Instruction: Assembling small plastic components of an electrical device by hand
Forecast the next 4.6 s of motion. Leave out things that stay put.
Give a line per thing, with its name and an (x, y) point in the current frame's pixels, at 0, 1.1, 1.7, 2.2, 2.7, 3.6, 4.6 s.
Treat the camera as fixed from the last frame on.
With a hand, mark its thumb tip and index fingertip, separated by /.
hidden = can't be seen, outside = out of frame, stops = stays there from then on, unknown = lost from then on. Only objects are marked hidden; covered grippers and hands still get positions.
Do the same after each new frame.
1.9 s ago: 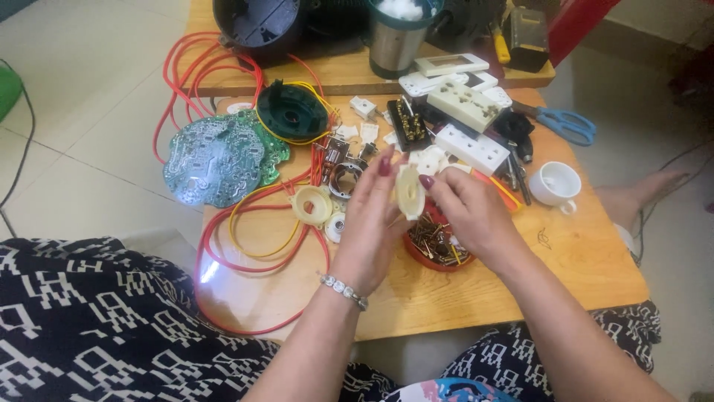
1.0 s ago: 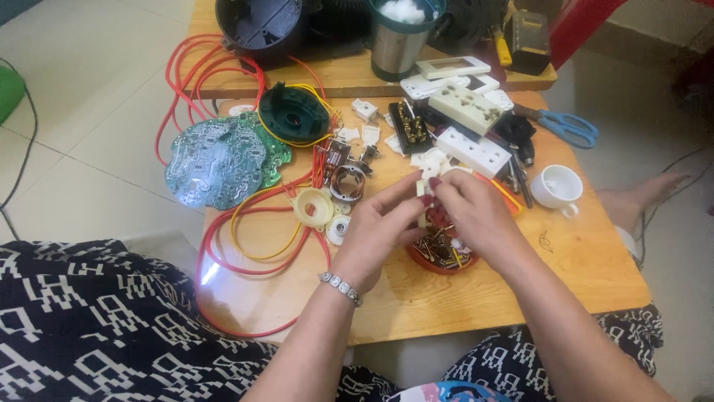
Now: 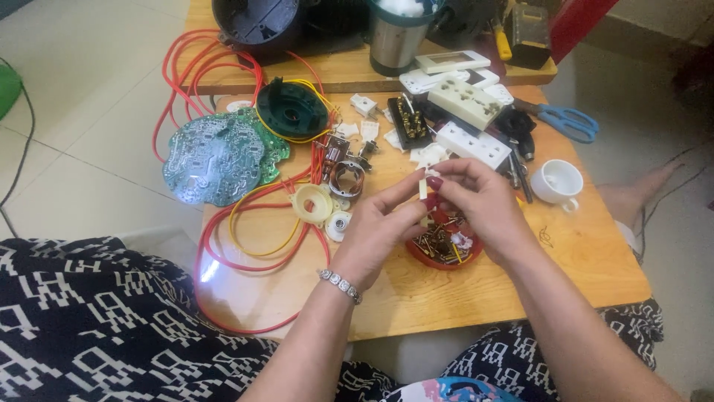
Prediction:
cream round plastic cover with centre hole: (423, 190) (419, 197) (417, 193) (401, 217) (386, 194) hidden (395, 176)
left hand: (428, 210)/(420, 173) (417, 219)/(419, 178) (435, 210)/(402, 147) (398, 174)/(398, 208) (371, 152)/(386, 167) (425, 185)/(403, 145) (378, 164)/(394, 163)
right hand: (433, 181)/(431, 168) (436, 186)/(429, 208) (431, 178)/(426, 198) (406, 200)/(401, 220) (399, 212)/(397, 232) (419, 187)/(401, 208) (429, 179)/(425, 196)

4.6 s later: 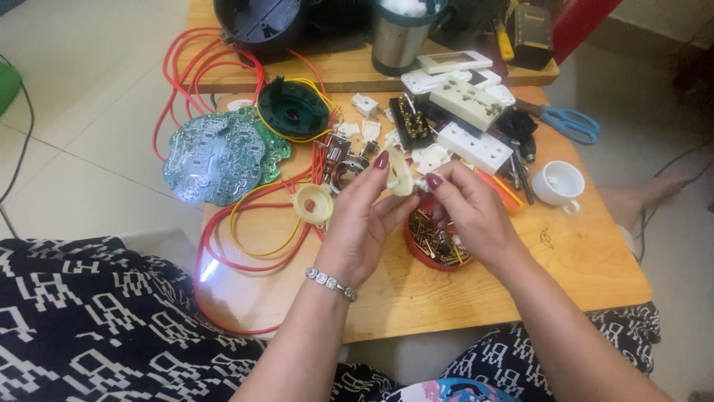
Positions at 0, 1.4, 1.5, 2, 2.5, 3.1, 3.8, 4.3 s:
cream round plastic cover with centre hole: (399, 174) (394, 180) (392, 175) (388, 176) (395, 182) (400, 179) (412, 184) (399, 180)
left hand: (383, 161)/(398, 161) (376, 159)/(399, 167) (377, 159)/(395, 162) (371, 160)/(395, 165) (382, 163)/(403, 169) (390, 169)/(395, 159) (395, 177)/(407, 162) (384, 176)/(389, 157)
right hand: (433, 178)/(428, 194) (419, 185)/(413, 176) (414, 196)/(409, 187) (408, 187)/(413, 186) (416, 187)/(416, 185) (419, 184)/(418, 180) (427, 174)/(430, 169) (411, 197)/(412, 196)

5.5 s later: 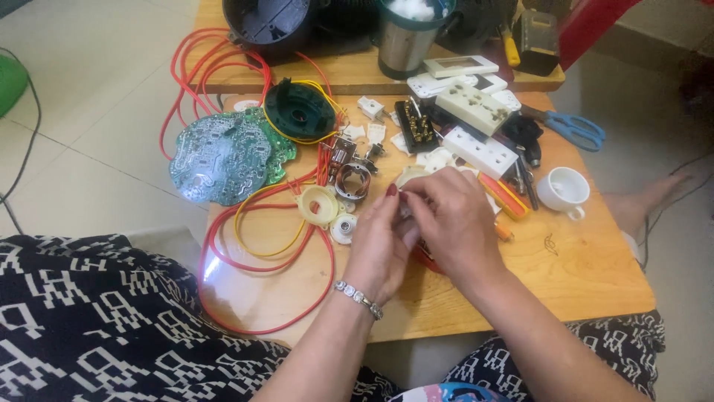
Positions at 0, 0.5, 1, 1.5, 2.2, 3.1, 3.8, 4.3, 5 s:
cream round plastic cover with centre hole: (409, 181) (413, 194) (403, 193) (420, 196) (410, 196) (409, 193) (409, 188) (411, 207) (413, 205)
left hand: (392, 187)/(410, 183) (396, 192)/(407, 183) (387, 186)/(394, 183) (407, 187)/(419, 183) (402, 189)/(408, 181) (396, 190)/(398, 185) (407, 193)/(405, 182) (409, 183)/(403, 179) (417, 192)/(404, 168)
right hand: (408, 196)/(404, 190) (431, 190)/(434, 187) (428, 206)/(423, 205) (430, 177)/(429, 175) (413, 186)/(416, 182) (419, 195)/(413, 183) (420, 193)/(416, 190) (415, 199)/(414, 196) (423, 208)/(419, 199)

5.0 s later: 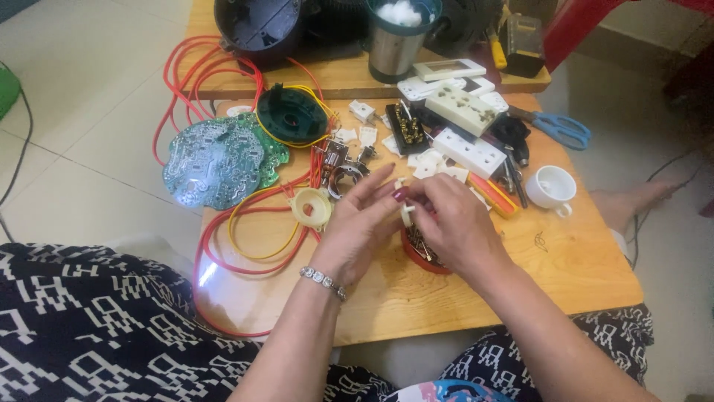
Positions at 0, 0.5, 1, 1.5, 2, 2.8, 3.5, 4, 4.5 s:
left hand: (407, 190)/(395, 168) (392, 178)/(400, 178) (406, 191)/(401, 183) (390, 174)/(385, 172) (387, 164)/(404, 174) (398, 175)/(403, 194) (404, 179)/(401, 181) (398, 179)/(395, 166) (413, 188)/(404, 178)

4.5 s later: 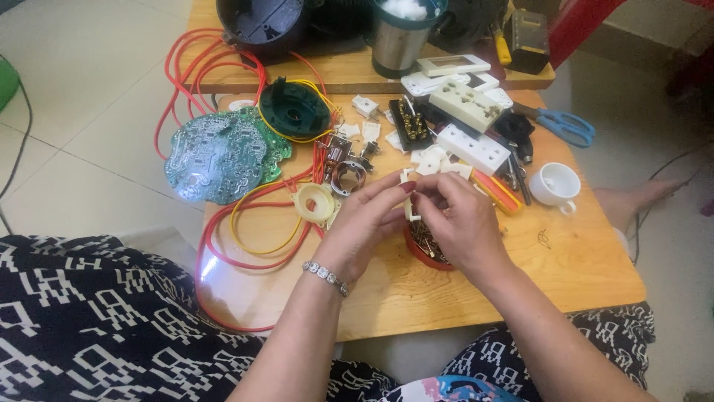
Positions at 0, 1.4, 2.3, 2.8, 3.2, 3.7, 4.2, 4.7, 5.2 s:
cream round plastic cover with centre hole: (407, 197) (399, 196) (409, 192) (412, 197) (405, 204) (408, 203) (412, 212) (410, 202) (398, 194)
left hand: (417, 185)/(407, 174) (403, 175)/(400, 172) (415, 192)/(403, 167) (418, 194)/(409, 181) (411, 180)/(402, 186) (410, 177)/(411, 205) (428, 182)/(419, 182) (408, 182)/(411, 163) (392, 170)/(402, 174)
right hand: (417, 199)/(413, 190) (411, 206)/(400, 192) (416, 199)/(405, 189) (420, 199)/(408, 195) (416, 201)/(409, 187) (414, 202)/(417, 195) (420, 203)/(425, 199) (417, 204)/(422, 185) (417, 198)/(404, 187)

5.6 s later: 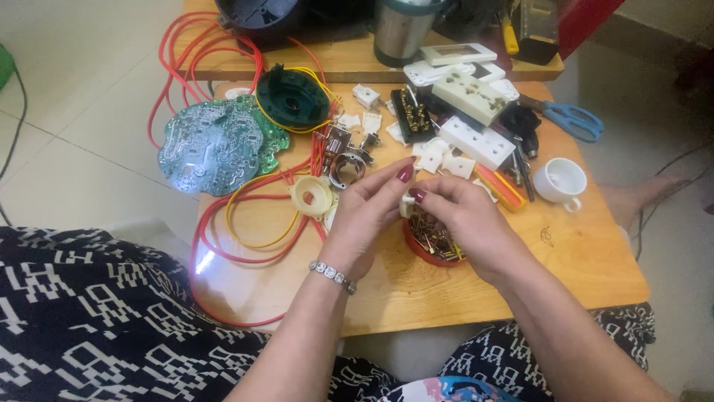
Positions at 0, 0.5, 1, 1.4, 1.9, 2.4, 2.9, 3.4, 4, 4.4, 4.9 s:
cream round plastic cover with centre hole: (406, 201) (416, 191) (413, 185) (418, 186) (412, 199) (417, 186) (418, 185) (414, 199) stops
left hand: (411, 169)/(412, 163) (424, 178)/(414, 164) (413, 169)/(409, 161) (420, 175)/(414, 165) (414, 176)/(412, 153) (427, 191)/(412, 152) (427, 201)/(417, 159) (417, 177)/(406, 154) (418, 184)/(413, 167) (414, 180)/(412, 165) (414, 178)/(414, 168)
right hand: (415, 194)/(408, 192) (422, 190)/(420, 190) (418, 187)/(417, 174) (422, 184)/(424, 177) (421, 195)/(421, 186) (425, 193)/(424, 183) (425, 192)/(426, 183) (420, 195)/(420, 186) (420, 201)/(420, 189) (425, 195)/(419, 183) (420, 202)/(415, 182)

